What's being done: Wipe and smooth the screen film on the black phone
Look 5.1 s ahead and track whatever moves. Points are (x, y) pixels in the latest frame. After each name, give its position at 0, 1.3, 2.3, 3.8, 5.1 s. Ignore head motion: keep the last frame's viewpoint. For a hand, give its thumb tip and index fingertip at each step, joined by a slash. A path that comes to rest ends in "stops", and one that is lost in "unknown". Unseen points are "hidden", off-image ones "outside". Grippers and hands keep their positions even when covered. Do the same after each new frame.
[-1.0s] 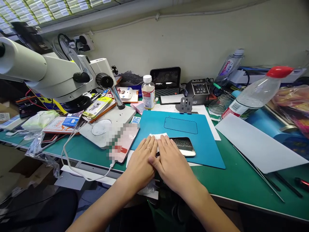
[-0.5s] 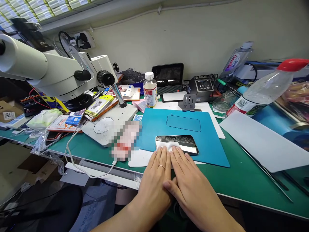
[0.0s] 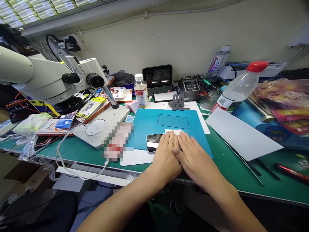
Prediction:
white cleaning wipe: (174, 133) (155, 132) (152, 138) (174, 144) (155, 140)
left hand: (183, 154)/(180, 136) (155, 155)/(157, 138) (155, 162)/(155, 141) (176, 165)/(177, 146) (161, 162)/(162, 144)
right hand: (173, 150)/(176, 136) (147, 153)/(154, 136) (144, 161)/(151, 140) (165, 167)/(171, 144) (150, 161)/(155, 142)

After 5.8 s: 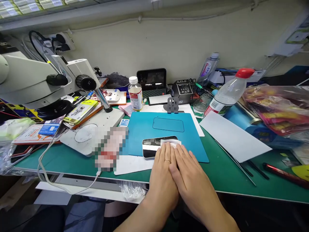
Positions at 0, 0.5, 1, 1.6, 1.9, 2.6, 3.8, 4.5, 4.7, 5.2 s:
white cleaning wipe: (170, 143) (172, 144) (150, 138) (149, 155) (136, 124) (143, 125) stops
clear screen protector with black border: (168, 124) (168, 124) (168, 124) (168, 124) (168, 122) (175, 119) (171, 137) (165, 143) (165, 144) (166, 141)
left hand: (179, 164)/(178, 142) (182, 171)/(177, 148) (154, 162)/(154, 143) (140, 155)/(146, 155) (129, 123)/(130, 125) (165, 125)/(160, 117) (163, 130)/(166, 128) (156, 159)/(157, 141) (155, 155)/(157, 140) (156, 148)/(160, 145)
right hand: (170, 159)/(171, 141) (170, 169)/(171, 147) (144, 161)/(149, 141) (151, 152)/(152, 136) (170, 127)/(169, 113) (175, 119)/(177, 104) (179, 148)/(170, 134) (178, 153)/(170, 140) (177, 153)/(170, 139) (180, 142)/(177, 143)

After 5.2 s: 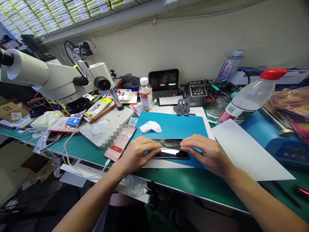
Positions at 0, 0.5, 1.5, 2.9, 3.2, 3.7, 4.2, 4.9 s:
left hand: (160, 151)/(164, 148) (160, 150)/(160, 160) (158, 157)/(156, 138) (158, 157)/(156, 139) (158, 157)/(156, 139) (156, 159)/(153, 136) (153, 156)/(153, 138) (154, 157)/(153, 138)
right hand: (184, 148)/(182, 148) (180, 155)/(180, 130) (178, 157)/(176, 136) (181, 158)/(178, 139) (181, 158)/(178, 139) (182, 160)/(178, 137) stops

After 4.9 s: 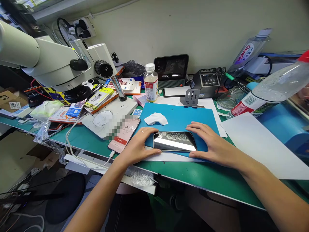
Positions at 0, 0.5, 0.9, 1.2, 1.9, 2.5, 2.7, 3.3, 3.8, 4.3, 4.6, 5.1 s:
white cleaning wipe: (156, 119) (156, 119) (156, 119) (156, 119) (156, 119) (158, 119) (158, 118) (164, 138) (160, 137) (165, 139) (165, 138) (163, 140)
left hand: (161, 150)/(160, 130) (161, 150)/(160, 129) (162, 148)/(161, 127) (163, 148)/(161, 127) (162, 148)/(161, 128) (156, 122)/(155, 116) (157, 122)/(156, 118) (163, 141)/(163, 137) (170, 160)/(166, 138) (180, 163)/(170, 140) (185, 159)/(171, 136) (183, 157)/(169, 137)
right hand: (190, 153)/(185, 129) (190, 144)/(185, 133) (154, 159)/(156, 138) (158, 157)/(158, 138) (201, 145)/(189, 132) (195, 129)/(192, 139) (197, 130)/(196, 140) (199, 123)/(194, 131) (197, 122)/(193, 128) (195, 123)/(191, 128) (193, 123)/(189, 128) (192, 124)/(189, 128)

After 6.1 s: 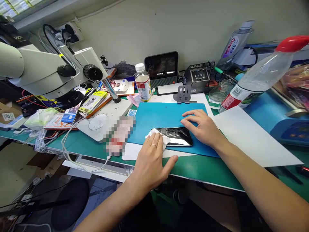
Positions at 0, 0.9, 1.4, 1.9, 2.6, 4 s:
white cleaning wipe: (157, 137) (160, 134) (163, 133) (166, 132) (181, 136) (178, 132)
left hand: (176, 153)/(164, 134) (176, 148)/(166, 131) (177, 147)/(169, 130) (181, 151)/(171, 131) (204, 161)/(189, 135) (192, 148)/(186, 130)
right hand: (183, 121)/(181, 125) (181, 122)/(181, 126) (181, 122)/(181, 126) (182, 122)/(181, 125) (192, 114)/(182, 122) (197, 114)/(183, 121)

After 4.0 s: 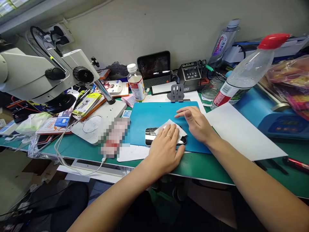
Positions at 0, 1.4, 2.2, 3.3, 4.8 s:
white cleaning wipe: (171, 130) (169, 131) (158, 137) (158, 137) (177, 145)
left hand: (185, 145)/(179, 128) (184, 148)/(177, 130) (166, 144)/(162, 131) (161, 146)/(159, 131) (179, 155)/(180, 140)

